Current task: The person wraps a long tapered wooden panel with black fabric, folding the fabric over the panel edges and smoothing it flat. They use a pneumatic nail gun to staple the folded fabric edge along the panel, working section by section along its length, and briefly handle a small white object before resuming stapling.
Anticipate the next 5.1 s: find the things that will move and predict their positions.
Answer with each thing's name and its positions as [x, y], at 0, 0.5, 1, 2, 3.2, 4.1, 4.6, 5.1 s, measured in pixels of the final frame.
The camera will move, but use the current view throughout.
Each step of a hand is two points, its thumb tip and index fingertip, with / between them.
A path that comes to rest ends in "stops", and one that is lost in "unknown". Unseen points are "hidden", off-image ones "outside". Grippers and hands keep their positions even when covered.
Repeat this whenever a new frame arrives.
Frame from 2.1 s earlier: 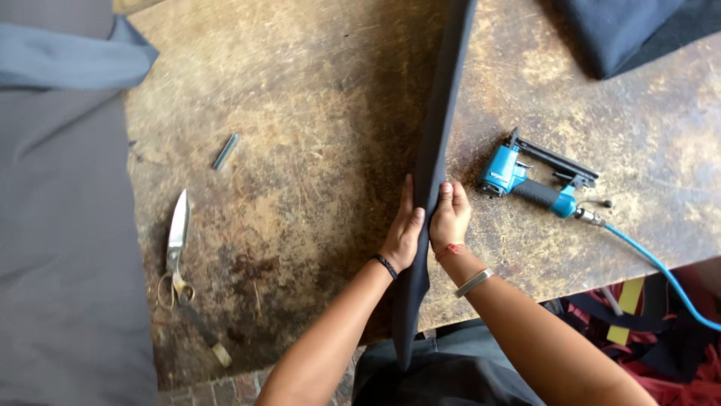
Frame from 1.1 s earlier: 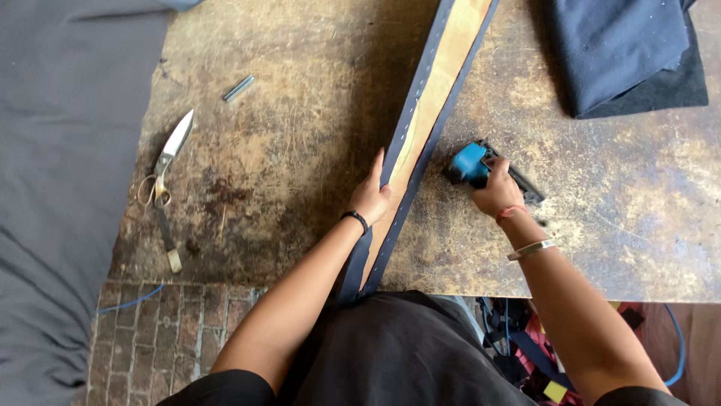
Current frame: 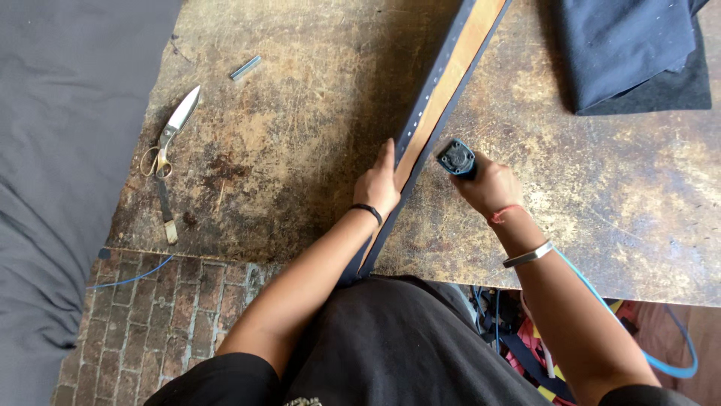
tapered wooden panel wrapped in black fabric: [442, 96] [450, 115] [431, 124] [426, 94] [437, 108] [414, 140] [410, 149] [402, 157]
blue pneumatic staple gun: [462, 161] [489, 180] [489, 180] [482, 163] [429, 184] [419, 220] [406, 235] [394, 254]
left hand: [390, 181]/[387, 137] [422, 187]/[415, 152] [390, 194]/[389, 172] [379, 192]/[379, 147] [391, 201]/[392, 152] [376, 233]/[370, 189] [375, 248]/[367, 193] [371, 269]/[359, 211]
right hand: [455, 180]/[471, 172] [426, 191]/[404, 200] [423, 178]/[411, 181] [462, 185]/[494, 150] [424, 202]/[441, 194] [410, 235]/[432, 233] [405, 253]/[437, 256] [418, 271]/[409, 249]

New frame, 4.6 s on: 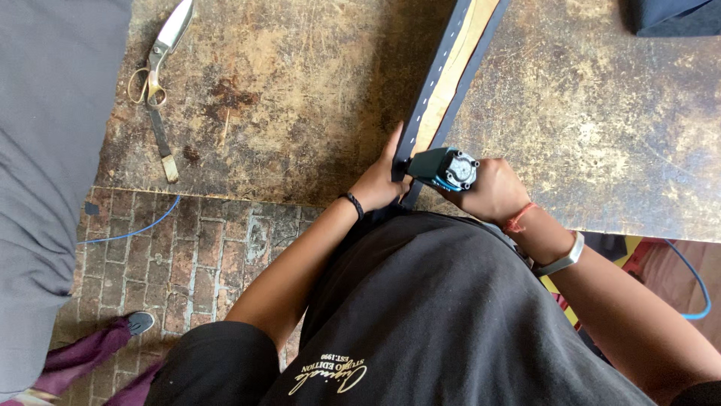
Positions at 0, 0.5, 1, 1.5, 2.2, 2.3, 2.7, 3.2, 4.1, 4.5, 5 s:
tapered wooden panel wrapped in black fabric: [454, 68] [444, 77] [440, 81] [421, 39] [410, 52] [408, 57] [416, 59] [419, 59] [432, 24] outside [402, 53]
blue pneumatic staple gun: [445, 170] [428, 194] [427, 201] [496, 148] [392, 190] [391, 193] [413, 202] [404, 215] [568, 111] [591, 92] [601, 89]
left hand: [405, 188]/[398, 125] [399, 212]/[388, 146] [389, 213]/[382, 156] [332, 171]/[337, 155] [348, 185]/[341, 183] [347, 185]/[341, 185] [342, 180]/[341, 177] [360, 168]/[348, 165] [414, 80]/[379, 41] [424, 73]/[397, 53] [353, 138]/[339, 99]
right hand: [443, 191]/[479, 196] [457, 212]/[445, 189] [451, 216]/[449, 194] [483, 175]/[499, 163] [391, 210]/[421, 211] [390, 216]/[422, 219] [404, 222]/[422, 223] [398, 231]/[416, 230] [545, 131]/[571, 97] [568, 115]/[583, 81] [512, 41]/[507, 34]

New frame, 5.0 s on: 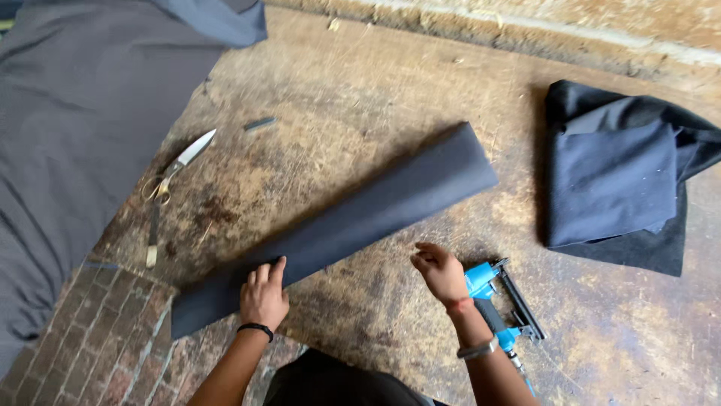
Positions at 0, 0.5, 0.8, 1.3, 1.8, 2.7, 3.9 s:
tapered wooden panel wrapped in black fabric: [344, 231] [323, 238] [314, 249] [314, 290] [185, 220] outside outside
left hand: [284, 292]/[281, 259] [245, 306]/[224, 262] [230, 331]/[207, 280] [215, 332]/[219, 342] [102, 371]/[116, 385] outside outside
right hand: [414, 257]/[418, 246] [336, 300]/[341, 288] [289, 326]/[299, 312] [320, 305]/[323, 310] [221, 239]/[219, 240] outside outside

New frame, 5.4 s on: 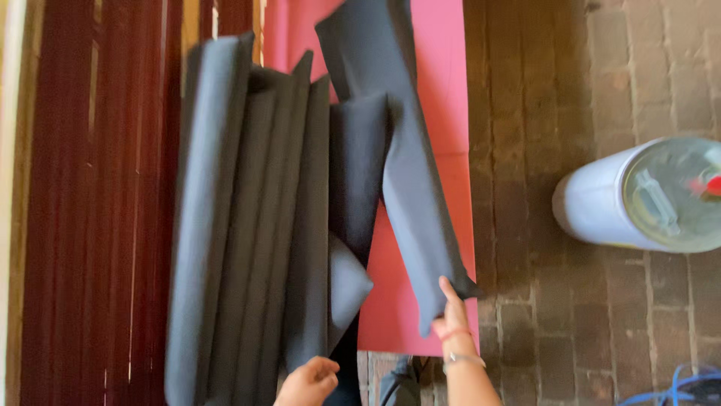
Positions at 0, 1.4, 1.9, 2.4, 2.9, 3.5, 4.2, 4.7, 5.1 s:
loose tapered black fabric piece: [411, 164] outside outside outside outside outside outside outside outside
left hand: [336, 377]/[335, 367] outside outside outside outside outside outside outside outside
right hand: [443, 277]/[440, 273] outside outside outside outside outside outside outside outside

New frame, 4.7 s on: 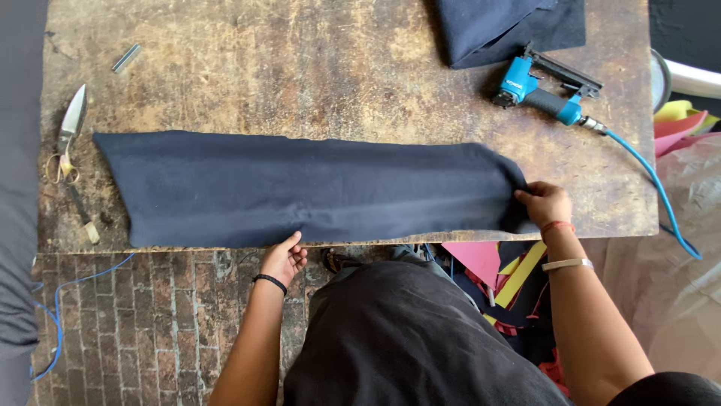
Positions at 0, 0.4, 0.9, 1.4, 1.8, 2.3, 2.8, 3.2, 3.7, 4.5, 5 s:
loose tapered black fabric piece: [315, 192] [328, 184] [311, 187] [311, 187] [316, 176] [292, 168] [278, 178] [263, 182] [276, 183] [175, 220] [277, 218]
left hand: [298, 230]/[295, 241] [269, 226]/[274, 216] [295, 233]/[296, 235] [294, 232]/[293, 235] [239, 224]/[243, 225] [130, 214]/[135, 212] [126, 192]/[135, 195] [119, 111]/[118, 112] [157, 139]/[153, 139] [93, 139]/[119, 135] [149, 164]/[162, 157]
right hand: [517, 190]/[525, 186] [549, 139]/[549, 138] [515, 178]/[520, 178] [521, 185]/[525, 188] [410, 162]/[407, 150] [286, 183]/[277, 160] [242, 190]/[232, 160] [244, 196]/[227, 162] [243, 194]/[228, 164] [178, 247]/[166, 245] [218, 250]/[220, 253]

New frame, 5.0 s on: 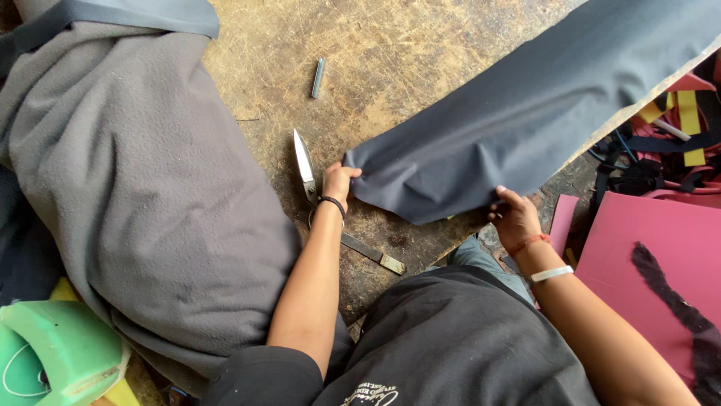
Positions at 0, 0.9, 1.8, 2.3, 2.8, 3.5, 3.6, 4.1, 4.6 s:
loose tapered black fabric piece: [580, 85] [572, 92] [553, 97] [568, 105] [552, 91] [556, 78] [562, 75] [582, 61] [540, 61]
left hand: [359, 168]/[358, 161] [354, 156]/[341, 154] [334, 155]/[318, 148] [468, 173]/[456, 132] [539, 134]/[526, 91] [654, 44]/[665, 3] [667, 35]/outside [674, 15]/outside [639, 25]/[611, 2]
right hand: [501, 186]/[500, 191] [494, 209]/[496, 209] [457, 219]/[461, 236] [500, 205]/[501, 208] [611, 134]/[604, 129] [691, 27]/[689, 6] [681, 19]/outside outside outside

